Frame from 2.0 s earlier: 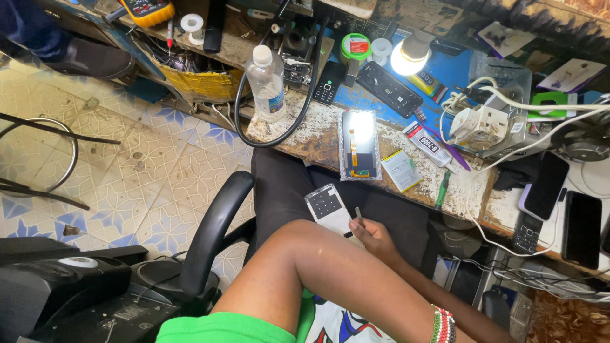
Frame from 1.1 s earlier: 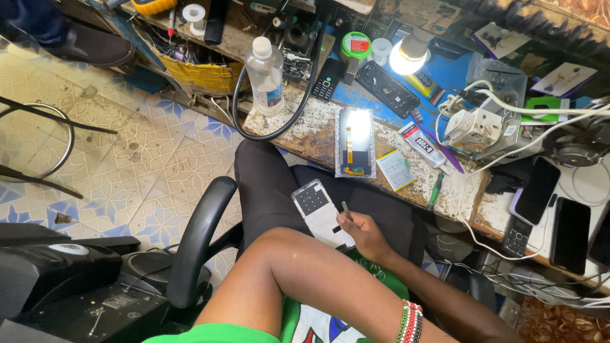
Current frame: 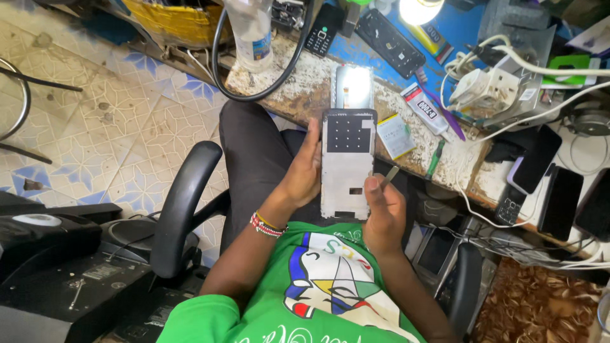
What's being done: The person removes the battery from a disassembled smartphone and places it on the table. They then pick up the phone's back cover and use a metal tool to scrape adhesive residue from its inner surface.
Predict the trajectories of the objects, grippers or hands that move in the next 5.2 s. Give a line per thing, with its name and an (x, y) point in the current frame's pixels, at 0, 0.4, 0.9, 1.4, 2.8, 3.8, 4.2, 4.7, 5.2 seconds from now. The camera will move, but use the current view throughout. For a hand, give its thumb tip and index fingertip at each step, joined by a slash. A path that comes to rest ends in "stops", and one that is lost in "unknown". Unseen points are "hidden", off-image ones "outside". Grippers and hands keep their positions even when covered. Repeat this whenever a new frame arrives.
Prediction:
black and silver phone housing: (348, 164) (338, 160) (343, 171) (351, 185) (349, 182) (348, 179) (349, 168) (348, 164) (334, 157)
metal tweezers: (387, 179) (381, 194) (370, 221) (375, 210) (377, 211) (376, 204) (376, 197) (370, 197) (381, 211)
left hand: (311, 125)/(359, 128) (308, 130)/(372, 140) (316, 132)/(380, 156) (335, 145)/(376, 160) (336, 141)/(383, 162) (329, 140)/(385, 165) (331, 146)/(372, 148) (330, 149)/(367, 141) (303, 131)/(361, 129)
right hand: (374, 186)/(367, 202) (378, 196)/(366, 205) (363, 228)/(354, 209) (368, 213)/(355, 201) (367, 207)/(351, 205) (368, 204)/(354, 199) (358, 193)/(357, 176) (344, 191)/(347, 183) (365, 210)/(360, 208)

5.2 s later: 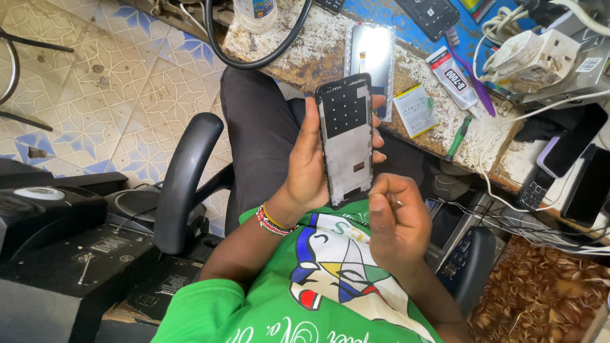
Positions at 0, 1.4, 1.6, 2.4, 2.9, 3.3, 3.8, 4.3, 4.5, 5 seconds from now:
black and silver phone housing: (346, 140) (352, 148) (359, 150) (357, 155) (357, 144) (358, 142) (338, 138) (329, 143) (333, 148) (363, 168)
metal tweezers: (398, 203) (387, 213) (359, 204) (413, 214) (373, 206) (377, 186) (384, 217) (427, 194) (474, 212) (420, 214)
left hand: (310, 109)/(380, 106) (317, 111)/(391, 120) (327, 116)/(393, 124) (321, 110)/(400, 131) (332, 126)/(382, 119) (330, 134)/(380, 116) (294, 103)/(373, 100) (282, 97)/(378, 112) (286, 101)/(384, 121) (329, 119)/(407, 138)
right hand: (380, 203)/(373, 199) (360, 195)/(365, 183) (340, 187)/(345, 177) (463, 236)/(393, 214) (343, 183)/(353, 165) (351, 181)/(352, 174) (360, 213)/(357, 214) (387, 199)/(401, 188) (456, 212)/(434, 200) (440, 238)/(421, 209)

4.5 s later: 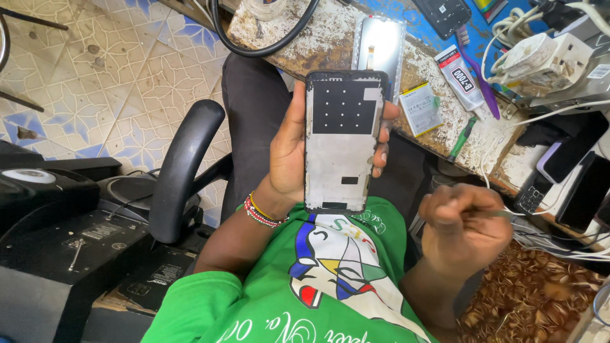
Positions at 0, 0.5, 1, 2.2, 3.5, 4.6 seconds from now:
black and silver phone housing: (343, 142) (371, 164) (375, 169) (352, 155) (371, 176) (372, 172)
metal tweezers: (481, 213) (430, 213) (407, 205) (483, 222) (401, 219) (403, 212)
left hand: (297, 91)/(397, 116) (339, 112)/(418, 135) (349, 119)/(428, 154) (315, 107)/(407, 126) (349, 118)/(433, 150) (348, 118)/(429, 145)
right hand: (464, 212)/(441, 200) (451, 239)/(430, 208) (404, 216)/(397, 200) (491, 236)/(483, 216) (386, 217)/(371, 210) (390, 211)/(376, 205)

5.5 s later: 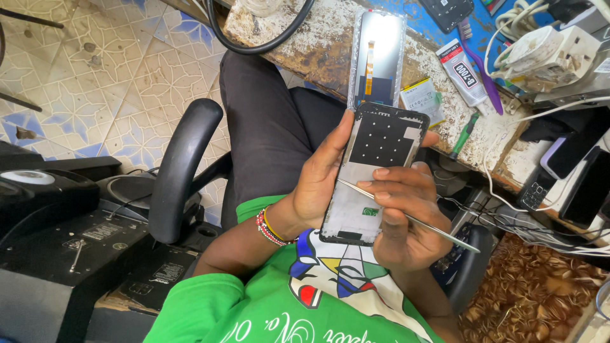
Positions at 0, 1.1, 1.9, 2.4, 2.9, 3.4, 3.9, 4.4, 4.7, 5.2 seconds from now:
metal tweezers: (408, 215) (405, 218) (412, 209) (413, 208) (408, 217) (405, 219) (402, 219) (403, 228) stops
right hand: (394, 214)/(381, 207) (389, 215)/(374, 210) (393, 204)/(393, 201) (394, 205)/(395, 200) (388, 210)/(376, 210) (387, 212)/(376, 209) (384, 216)/(368, 213) (383, 219)/(370, 214) (365, 213)/(358, 209) (368, 209)/(361, 207)

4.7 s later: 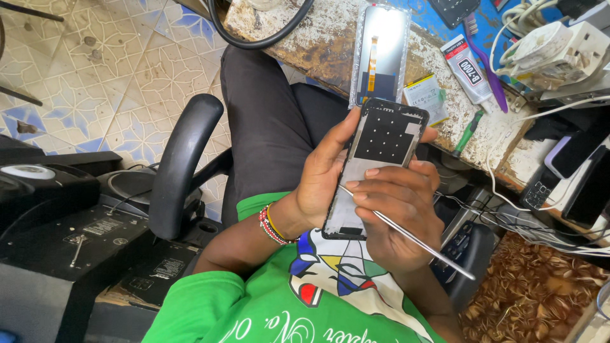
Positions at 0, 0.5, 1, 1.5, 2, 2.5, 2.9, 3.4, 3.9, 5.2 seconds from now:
metal tweezers: (406, 232) (406, 230) (407, 229) (408, 228) (406, 224) (410, 222) (409, 222) (411, 225) (391, 223) (385, 219)
left hand: (358, 116)/(431, 141) (361, 119)/(432, 141) (361, 118)/(432, 142) (357, 117)/(431, 141) (360, 116)/(431, 140) (355, 115)/(430, 139) (358, 117)/(432, 140) (357, 116)/(432, 140) (343, 116)/(414, 115) (345, 116)/(417, 113)
right hand: (367, 211)/(360, 207) (370, 207)/(363, 205) (372, 208)/(364, 205) (369, 206)/(361, 206) (370, 204)/(365, 201) (368, 207)/(359, 207) (370, 200)/(365, 198) (368, 206)/(360, 209) (380, 208)/(367, 195) (369, 205)/(365, 210)

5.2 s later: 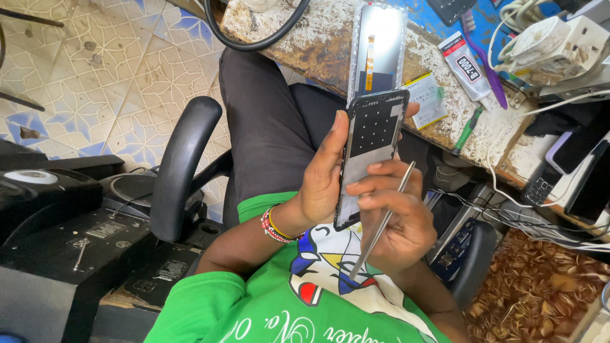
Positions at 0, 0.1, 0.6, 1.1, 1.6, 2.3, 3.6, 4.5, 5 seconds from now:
black and silver phone housing: (369, 159) (368, 159) (369, 160) (368, 160) (370, 161) (378, 163) (359, 145) (352, 116) (366, 117)
metal tweezers: (383, 220) (385, 219) (382, 224) (380, 224) (382, 203) (380, 208) (370, 222) (396, 237) (399, 225)
left hand: (341, 117)/(413, 113) (340, 117)/(414, 112) (340, 117)/(412, 113) (338, 118)/(409, 113) (349, 123)/(409, 119) (376, 141)/(417, 130) (324, 121)/(386, 117) (306, 90)/(398, 91) (330, 97)/(413, 105)
right hand: (367, 207)/(363, 211) (370, 205)/(367, 208) (365, 208)/(363, 210) (363, 202)/(361, 209) (352, 191)/(363, 185) (360, 200)/(368, 194) (342, 199)/(346, 197) (369, 230)/(364, 216) (375, 223)/(366, 216)

